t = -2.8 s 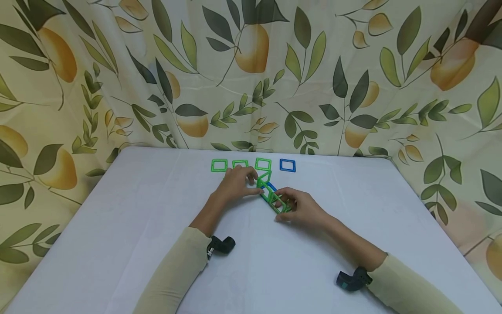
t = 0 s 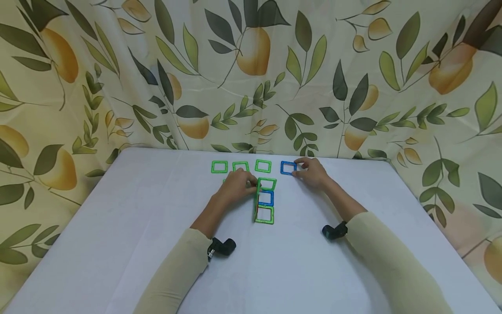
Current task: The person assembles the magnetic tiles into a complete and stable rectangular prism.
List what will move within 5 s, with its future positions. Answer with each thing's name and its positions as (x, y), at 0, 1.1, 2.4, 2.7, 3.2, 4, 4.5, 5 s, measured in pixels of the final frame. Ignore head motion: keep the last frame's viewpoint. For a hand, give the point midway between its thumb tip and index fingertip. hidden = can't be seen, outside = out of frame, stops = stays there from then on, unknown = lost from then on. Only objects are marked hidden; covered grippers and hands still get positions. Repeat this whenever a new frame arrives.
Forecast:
blue square magnetic tile: (289, 167) (292, 171) (287, 181) (285, 184) (280, 188) (273, 188) stops
right hand: (303, 167) (308, 173) (301, 186) (298, 190) (292, 195) (283, 196) stops

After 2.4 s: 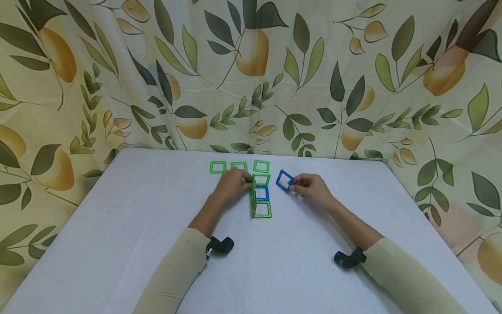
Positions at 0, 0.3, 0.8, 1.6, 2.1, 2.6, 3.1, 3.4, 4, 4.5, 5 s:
blue square magnetic tile: (285, 181) (283, 184) (279, 187) (272, 188) stops
right hand: (299, 186) (296, 190) (290, 195) (282, 196) (278, 197) (278, 196) (279, 197) (282, 194) (286, 179) (283, 172) (280, 167)

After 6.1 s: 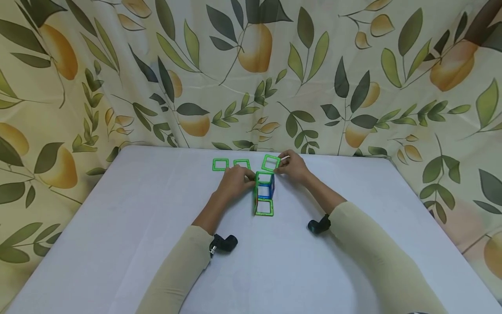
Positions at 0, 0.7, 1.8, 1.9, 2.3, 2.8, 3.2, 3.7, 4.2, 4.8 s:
green square magnetic tile: (271, 162) (275, 165) (282, 174) (282, 176) (283, 184) (284, 195) (284, 201) (283, 207) (279, 208) (274, 207)
right hand: (286, 164) (290, 167) (293, 181) (292, 183) (293, 192) (294, 204) (294, 211) (292, 217) (288, 218) (283, 217)

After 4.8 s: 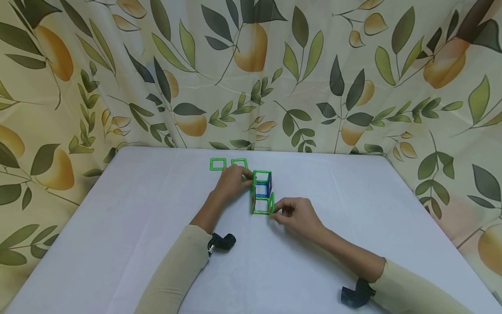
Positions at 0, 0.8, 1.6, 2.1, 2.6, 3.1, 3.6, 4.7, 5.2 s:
blue square magnetic tile: (270, 184) (270, 184) (270, 184) (270, 184) (270, 184) (272, 187) (275, 196) stops
green square magnetic tile: (271, 205) (271, 204) (271, 202) (271, 203) (271, 203) (268, 206) (258, 206) (258, 205) (255, 195)
left hand: (263, 179) (263, 179) (263, 179) (262, 179) (251, 173) (244, 182) (244, 185) (244, 175) (245, 175)
right hand: (280, 215) (280, 212) (281, 210) (290, 192) (284, 177) (284, 180) (293, 191) (288, 187) (290, 186)

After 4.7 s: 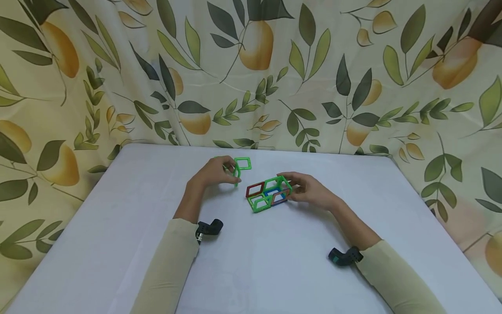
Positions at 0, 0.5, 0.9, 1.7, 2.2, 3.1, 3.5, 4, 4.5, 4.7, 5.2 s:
magnetic tile box assembly: (268, 194) (269, 188) (270, 183) (269, 182) stops
blue square magnetic tile: (278, 197) (277, 194) (278, 189) stops
green square magnetic tile: (261, 204) (258, 195) (259, 188) stops
green square magnetic tile: (236, 175) (238, 174) (239, 174) (243, 178) (245, 178) stops
left hand: (247, 174) (248, 174) (249, 174) (253, 177) (255, 178) (257, 178) (255, 177) (243, 164) (232, 160) stops

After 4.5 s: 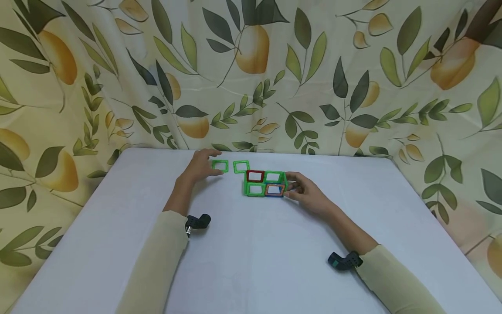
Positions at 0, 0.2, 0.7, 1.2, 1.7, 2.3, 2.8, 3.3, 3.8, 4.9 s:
green square magnetic tile: (220, 166) (220, 166) (220, 166) (220, 167) (231, 165) (245, 167) (253, 170) (255, 174) stops
left hand: (230, 163) (229, 165) (228, 165) (229, 167) (239, 165) (253, 168) (261, 172) (265, 175) (264, 177) (247, 157)

